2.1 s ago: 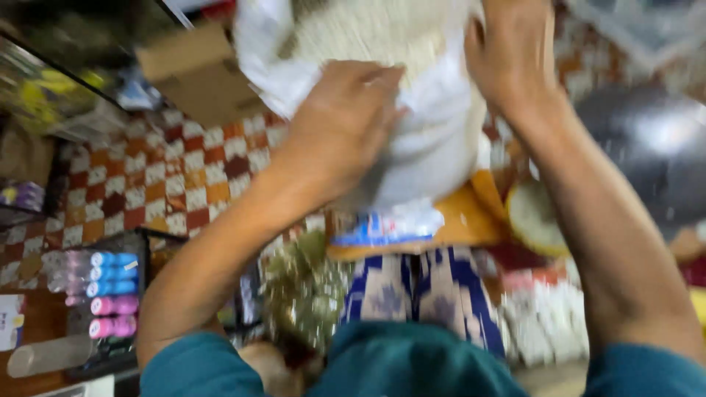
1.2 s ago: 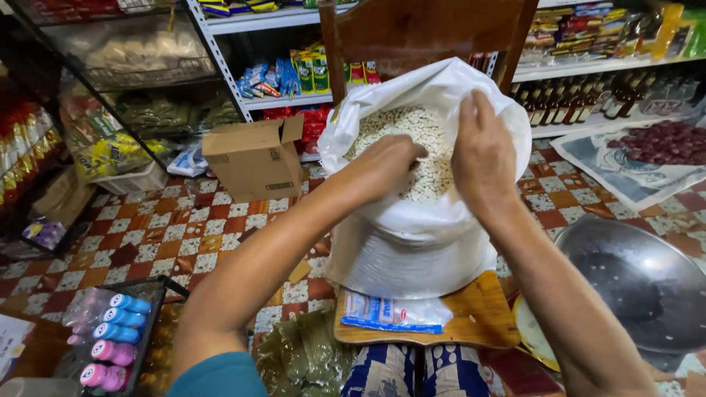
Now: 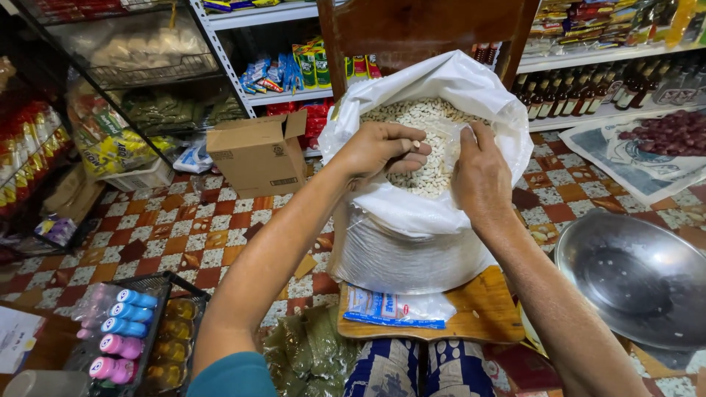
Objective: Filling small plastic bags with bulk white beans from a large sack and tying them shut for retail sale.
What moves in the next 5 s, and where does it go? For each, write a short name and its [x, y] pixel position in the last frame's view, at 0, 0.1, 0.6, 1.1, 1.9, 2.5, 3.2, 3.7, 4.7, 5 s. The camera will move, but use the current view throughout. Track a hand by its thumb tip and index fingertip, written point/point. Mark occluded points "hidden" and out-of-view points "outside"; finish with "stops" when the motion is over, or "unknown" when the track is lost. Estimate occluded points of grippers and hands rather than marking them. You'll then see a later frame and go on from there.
small clear plastic bag for beans: [447, 139] [446, 141] [448, 137] [448, 136] [437, 139] [453, 130] [440, 127] [436, 124] [430, 132] [423, 130]
left hand: [411, 145]/[425, 137] [408, 148]/[422, 140] [416, 155]/[424, 143] [423, 160]/[428, 160] [421, 140]/[423, 133] [441, 158]/[423, 136] [415, 137]/[404, 135] [420, 121]/[415, 117] [464, 93]/[453, 78] [428, 110]/[420, 97]
right hand: [467, 156]/[466, 130] [466, 156]/[465, 130] [468, 157]/[468, 133] [466, 157]/[465, 136] [456, 152]/[451, 130] [469, 141]/[472, 113] [457, 139]/[445, 116] [442, 145]/[435, 120] [424, 143]/[427, 137] [427, 145]/[429, 126]

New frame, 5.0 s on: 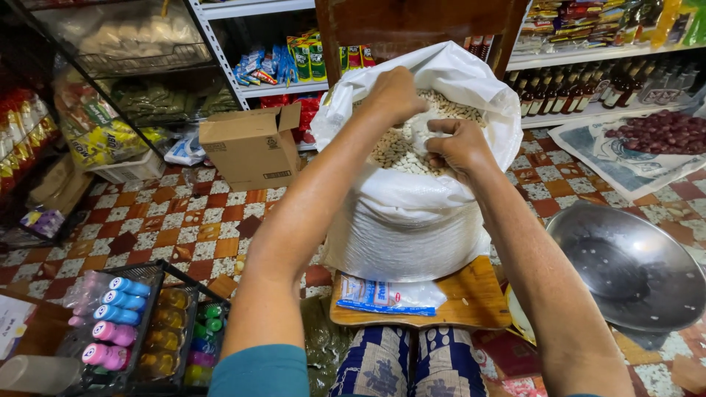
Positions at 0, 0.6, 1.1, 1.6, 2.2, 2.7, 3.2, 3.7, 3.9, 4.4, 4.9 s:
small clear plastic bag for beans: [420, 131] [430, 129] [431, 123] [462, 86] [412, 124] [422, 121] [426, 124] [437, 112] [435, 112] [429, 118] [431, 119]
left hand: [426, 111]/[418, 98] [397, 165]/[391, 151] [402, 139]/[402, 140] [406, 130]/[399, 124] [407, 120]/[403, 117] [422, 118]/[423, 115] [421, 112]/[418, 96] [411, 106]/[417, 98] [417, 155]/[394, 125] [407, 147]/[392, 139] [430, 105]/[430, 102]
right hand: [424, 146]/[427, 127] [427, 147]/[434, 123] [432, 135]/[435, 110] [466, 78]/[480, 33] [414, 137]/[414, 112] [422, 136]/[416, 111] [415, 129]/[417, 113] [440, 117]/[450, 95] [431, 123]/[445, 96] [432, 121]/[444, 95] [423, 127]/[431, 100]

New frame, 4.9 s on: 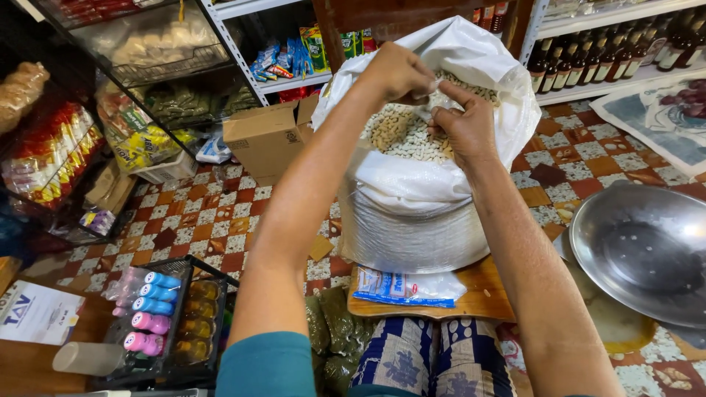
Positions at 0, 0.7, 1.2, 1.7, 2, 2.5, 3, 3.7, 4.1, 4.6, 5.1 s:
small clear plastic bag for beans: [438, 104] [438, 97] [443, 95] [444, 94] [440, 99] [434, 100] [444, 93] [453, 94] [449, 96] [443, 99] [445, 102]
left hand: [435, 88]/[435, 85] [400, 114]/[398, 96] [457, 153]/[432, 120] [427, 121]/[419, 108] [411, 112]/[405, 104] [429, 93]/[426, 79] [445, 85]/[439, 78] [430, 84]/[426, 75] [430, 157]/[410, 139] [410, 121]/[412, 107] [449, 88]/[439, 77]
right hand: [428, 113]/[437, 83] [439, 103]/[451, 80] [448, 98]/[462, 75] [450, 97]/[461, 74] [447, 101]/[456, 77] [440, 107]/[450, 82] [436, 107]/[438, 81] [461, 105]/[468, 77] [456, 104]/[466, 70] [450, 108]/[458, 75] [445, 110]/[449, 79]

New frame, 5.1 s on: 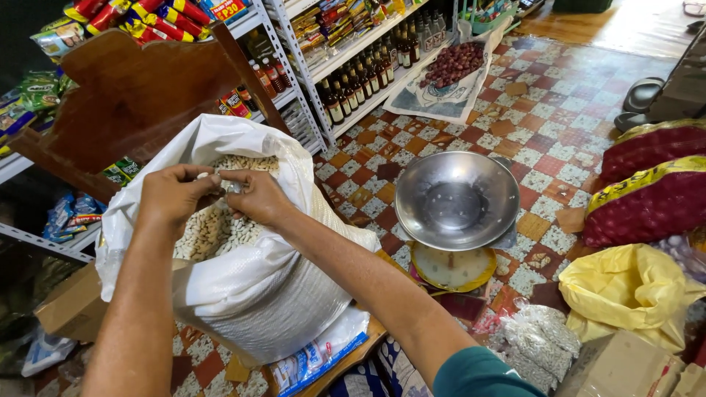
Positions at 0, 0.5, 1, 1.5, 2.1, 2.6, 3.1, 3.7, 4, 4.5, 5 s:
small clear plastic bag for beans: [225, 190] [226, 190] [217, 188] [220, 190] [218, 190] [215, 195] [219, 192] [227, 191] [218, 195] [205, 167] [214, 180]
left hand: [225, 175]/[214, 170] [218, 177]/[213, 171] [215, 207]/[210, 204] [240, 241]/[231, 227] [231, 233]/[230, 218] [224, 232]/[219, 219] [209, 195]/[200, 185] [208, 189]/[224, 184] [194, 192]/[200, 184] [257, 230]/[239, 220] [249, 234]/[230, 230]
right hand: [227, 197]/[217, 171] [228, 194]/[218, 169] [228, 195]/[222, 167] [230, 195]/[224, 169] [232, 195]/[227, 171] [228, 198]/[223, 173] [229, 201]/[223, 176] [229, 203]/[216, 178] [226, 197]/[222, 180] [191, 138]/[168, 116] [202, 171]/[181, 140]

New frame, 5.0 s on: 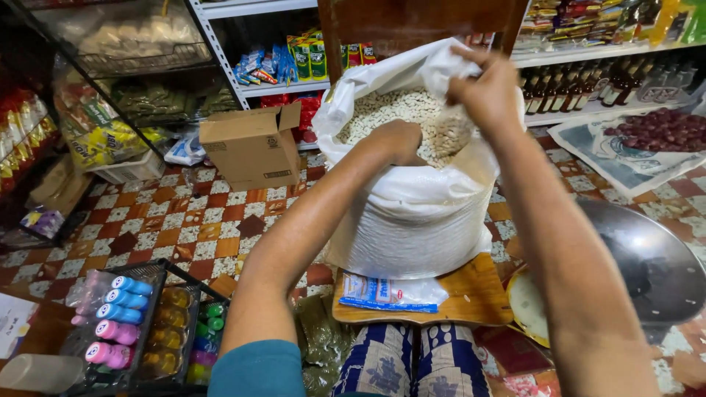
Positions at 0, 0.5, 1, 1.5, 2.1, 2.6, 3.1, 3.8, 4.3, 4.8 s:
small clear plastic bag for beans: [447, 105] [418, 116] [432, 111] [430, 116] [421, 117] [424, 121] [422, 121] [432, 115] [432, 119] [428, 120]
left hand: [429, 169]/[413, 155] [407, 148]/[401, 149] [432, 107]/[425, 101] [441, 109]/[425, 102] [405, 140]/[386, 121] [411, 164]/[399, 148] [396, 141]/[396, 130] [432, 111]/[426, 104] [423, 95]/[432, 93] [417, 108]/[413, 102]
right hand: [446, 91]/[449, 53] [424, 126]/[416, 102] [426, 129]/[418, 105] [432, 126]/[428, 105] [435, 123]/[433, 104] [434, 124]/[431, 105] [433, 125]/[431, 105] [427, 124]/[423, 108] [429, 123]/[425, 106] [439, 117]/[433, 102]

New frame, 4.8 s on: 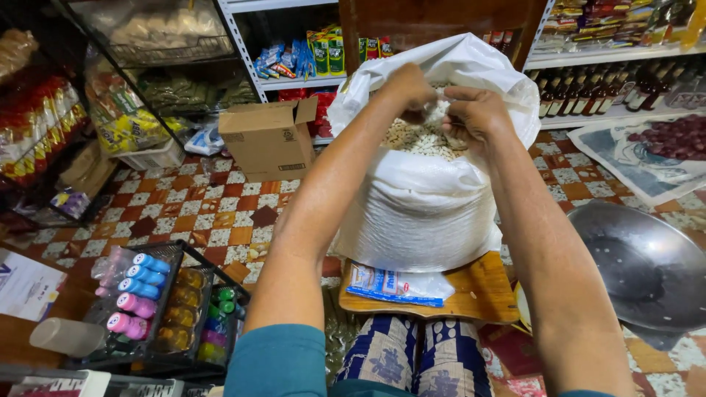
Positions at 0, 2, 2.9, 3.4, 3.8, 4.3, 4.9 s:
small clear plastic bag for beans: [438, 112] [466, 70] [475, 80] [472, 93] [451, 92] [462, 107] [441, 96]
right hand: [449, 109]/[443, 95] [453, 74]/[453, 70] [493, 2]/[473, 40] [495, 27]/[505, 24] [472, 56]/[458, 54] [483, 64]/[470, 49] [464, 84]/[442, 76]

